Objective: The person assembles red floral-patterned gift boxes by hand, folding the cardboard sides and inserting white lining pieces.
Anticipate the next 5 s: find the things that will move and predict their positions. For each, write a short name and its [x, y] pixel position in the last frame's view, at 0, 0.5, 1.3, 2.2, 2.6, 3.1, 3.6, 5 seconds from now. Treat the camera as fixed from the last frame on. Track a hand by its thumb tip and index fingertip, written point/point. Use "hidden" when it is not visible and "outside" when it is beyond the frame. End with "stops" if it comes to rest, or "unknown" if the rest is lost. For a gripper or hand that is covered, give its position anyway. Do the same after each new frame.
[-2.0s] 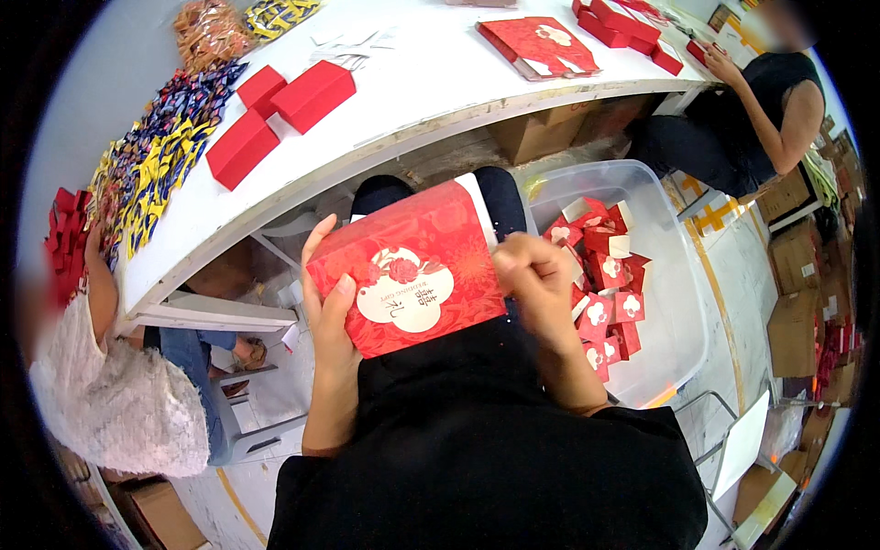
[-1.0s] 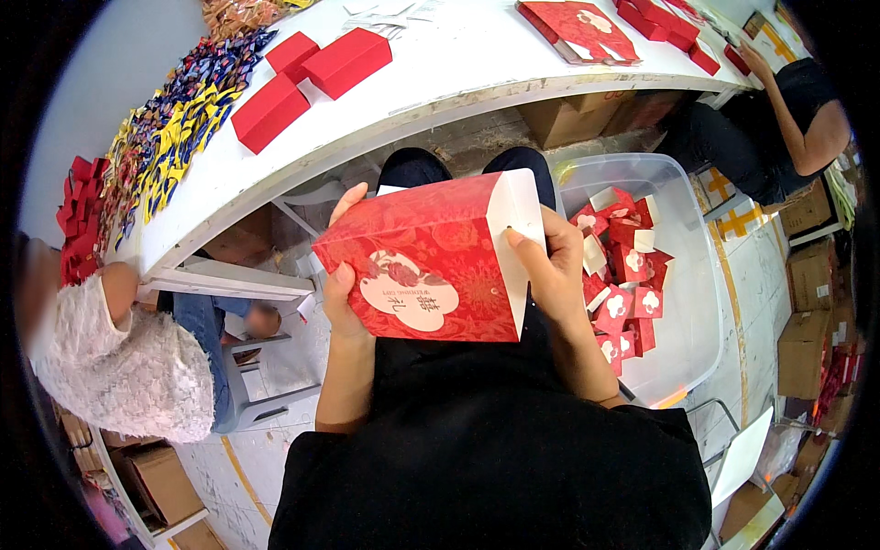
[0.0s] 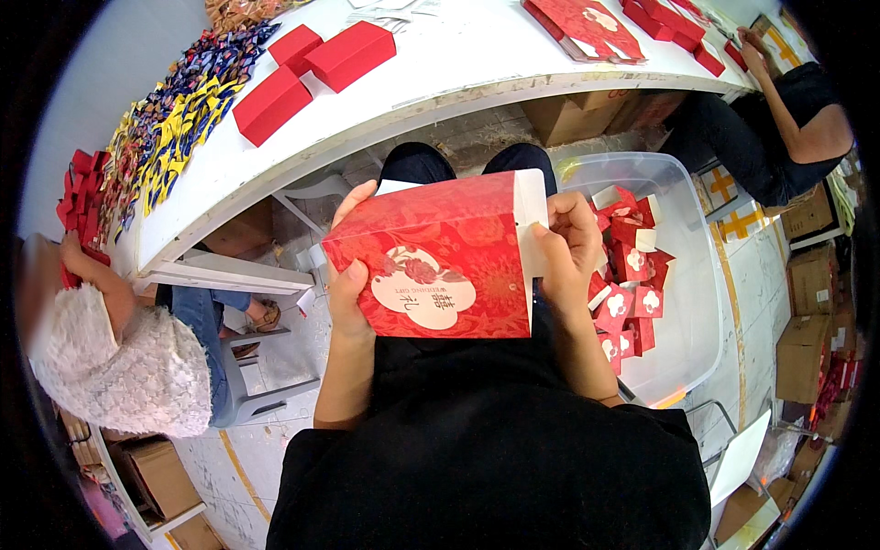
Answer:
red floral gift box: [436, 260] [431, 257] [461, 201] hidden hidden hidden hidden hidden
red floral gift box: [587, 26] [587, 26] [587, 26] [589, 23] [601, 24] [459, 91] [459, 221] [441, 248]
left hand: [356, 260]/[367, 187] [349, 255]/[370, 187] [403, 223]/[396, 194] [400, 233]/[398, 204] [395, 232]/[396, 207] [407, 199]/[370, 149] [414, 217]/[383, 171] [464, 232]/[412, 177]
right hand: [534, 223]/[538, 221] [518, 235]/[506, 225] [502, 223]/[505, 180] [592, 45]/[616, 53] [594, 46]/[615, 46] [511, 184]/[540, 177] [581, 204]/[579, 171] [518, 227]/[498, 210]

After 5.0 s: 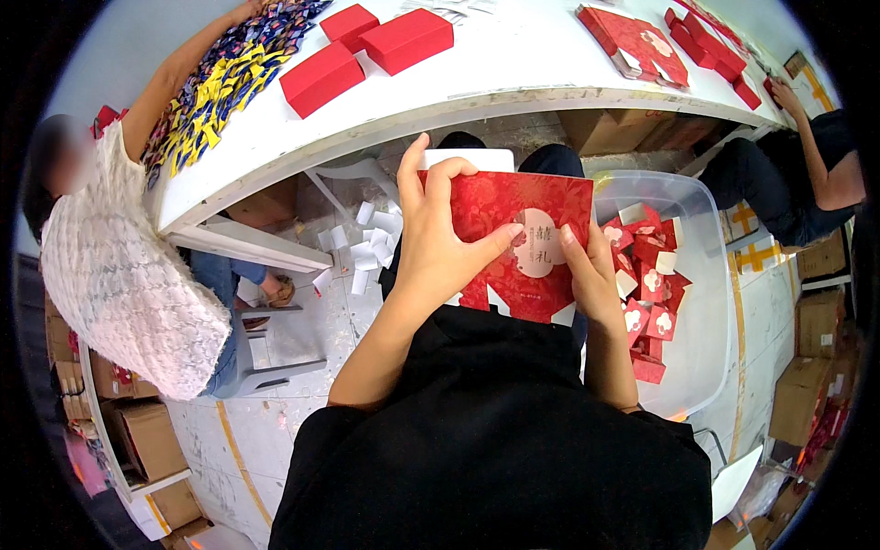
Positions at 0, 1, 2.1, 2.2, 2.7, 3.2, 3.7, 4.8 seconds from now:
red floral gift box: [506, 239] [513, 246] [493, 268] [495, 270] [541, 260] [544, 277] [508, 238] [506, 241]
left hand: [511, 229]/[468, 168] [518, 290]/[476, 163] [446, 190]/[442, 146] [448, 192]/[455, 153] [466, 324]/[476, 189] [493, 250]/[487, 206] [450, 242]/[471, 178] [487, 250]/[485, 204]
right hand: [562, 231]/[543, 212] [511, 270]/[580, 175] [530, 330]/[525, 274] [529, 329]/[531, 270] [573, 275]/[575, 227] [577, 263]/[577, 214] [554, 267]/[575, 182] [526, 281]/[523, 257]

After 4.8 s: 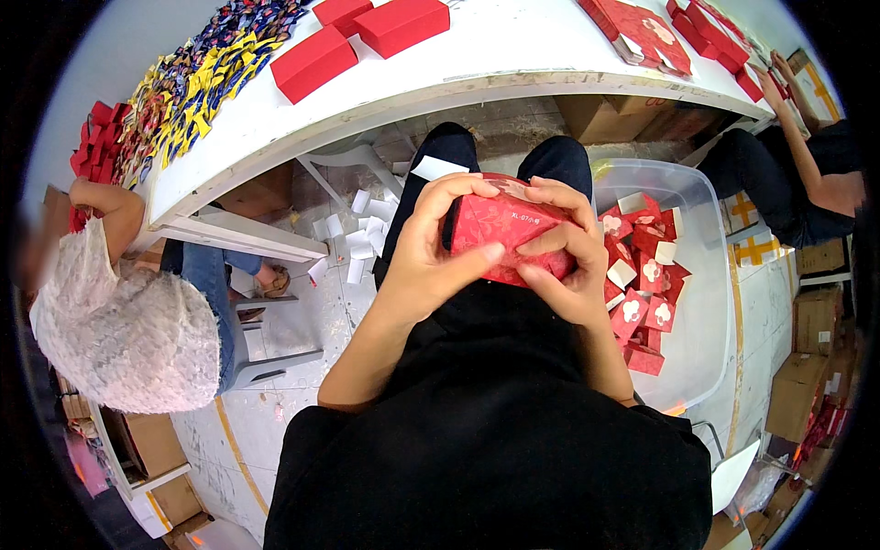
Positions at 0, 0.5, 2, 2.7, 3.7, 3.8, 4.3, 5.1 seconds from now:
red floral gift box: [510, 231] [502, 228] [506, 237] [516, 238] [495, 184] [498, 172] [569, 306] [555, 292]
left hand: [488, 240]/[486, 192] [483, 233]/[480, 193] [469, 202]/[487, 190] [474, 198]/[488, 189] [486, 223]/[461, 172] [486, 228]/[446, 159] [566, 371]/[543, 336] [547, 357]/[552, 265]
right hand: [528, 273]/[525, 247] [518, 235]/[522, 203] [559, 221]/[538, 219] [567, 225]/[547, 219] [536, 269]/[531, 252] [603, 222]/[594, 207] [580, 247]/[560, 222] [542, 254]/[515, 237]

